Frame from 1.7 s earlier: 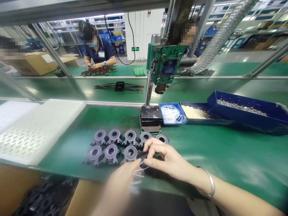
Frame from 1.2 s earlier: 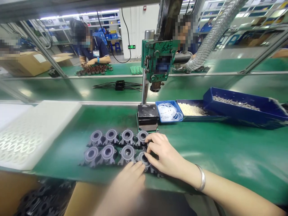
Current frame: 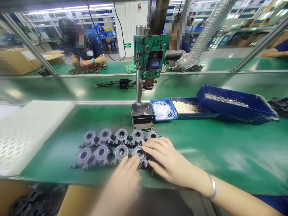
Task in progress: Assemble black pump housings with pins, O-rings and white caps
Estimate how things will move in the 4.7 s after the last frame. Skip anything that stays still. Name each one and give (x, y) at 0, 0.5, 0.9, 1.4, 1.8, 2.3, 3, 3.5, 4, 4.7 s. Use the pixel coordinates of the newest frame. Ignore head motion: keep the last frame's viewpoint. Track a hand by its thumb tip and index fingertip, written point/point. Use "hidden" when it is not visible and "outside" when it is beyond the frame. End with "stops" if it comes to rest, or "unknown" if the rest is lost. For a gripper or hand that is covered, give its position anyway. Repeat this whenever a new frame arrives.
translucent white O-ring: hidden hidden hidden (142, 177) (158, 177) (164, 160) (162, 160) stops
left hand: (124, 179)/(128, 179) (115, 178)/(120, 179) (109, 176)/(117, 174) (127, 174)/(133, 170) (136, 181)/(141, 180) (142, 186)/(147, 182) (142, 185)/(144, 186) (142, 182)/(146, 185) (136, 178)/(138, 180) (134, 154)/(139, 159)
right hand: (140, 165)/(130, 154) (135, 175)/(128, 159) (134, 173)/(128, 155) (136, 179)/(138, 179) (149, 172)/(152, 174) (153, 157)/(158, 161) (151, 161)/(144, 155) (162, 172)/(154, 158) (154, 177)/(152, 147) (165, 140)/(161, 131)

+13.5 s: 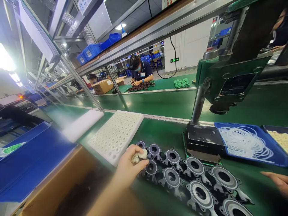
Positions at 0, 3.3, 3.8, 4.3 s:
white-capped rotor: (143, 154) (139, 147) stops
white-capped rotor: (136, 158) (136, 164) stops
white-capped rotor: hidden (128, 153) (146, 152) (146, 148)
white-capped rotor: hidden (123, 161) (139, 158) (140, 152)
left hand: (136, 163)/(131, 158) (111, 144)/(117, 149) (140, 156)/(133, 148) (141, 150)/(140, 142)

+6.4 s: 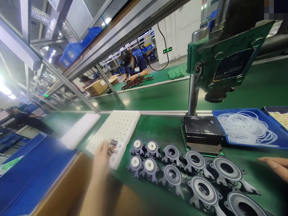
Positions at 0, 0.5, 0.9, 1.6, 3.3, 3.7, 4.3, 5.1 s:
white-capped rotor: (113, 143) (145, 148) (163, 151) (170, 150) (173, 153) stops
white-capped rotor: (111, 151) (140, 155) (154, 156) (162, 152) (173, 177) stops
white-capped rotor: hidden hidden hidden hidden hidden hidden (151, 147) (188, 158)
white-capped rotor: hidden hidden hidden hidden hidden hidden (146, 155) (174, 156)
left hand: (98, 143)/(101, 145) (132, 147)/(132, 148) (158, 155)/(150, 153) (163, 151)/(160, 151) (101, 138)/(100, 137) (108, 139)/(106, 142) (137, 141)/(139, 144) (189, 159)/(183, 154)

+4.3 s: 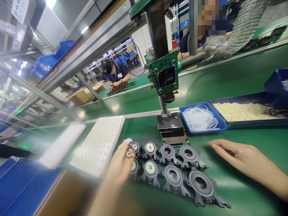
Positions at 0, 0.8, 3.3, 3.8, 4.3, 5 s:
white-capped rotor: (132, 145) (165, 149) (166, 152) stops
white-capped rotor: (128, 153) (154, 149) (174, 177) stops
white-capped rotor: hidden hidden (104, 135) (136, 143) (168, 150) (181, 151)
white-capped rotor: hidden hidden (101, 144) (133, 150) (159, 155) (172, 155)
left hand: (115, 142)/(118, 144) (157, 148)/(153, 146) (88, 138)/(91, 140) (119, 141)/(122, 143) (161, 159)/(152, 153) (169, 149)/(165, 140)

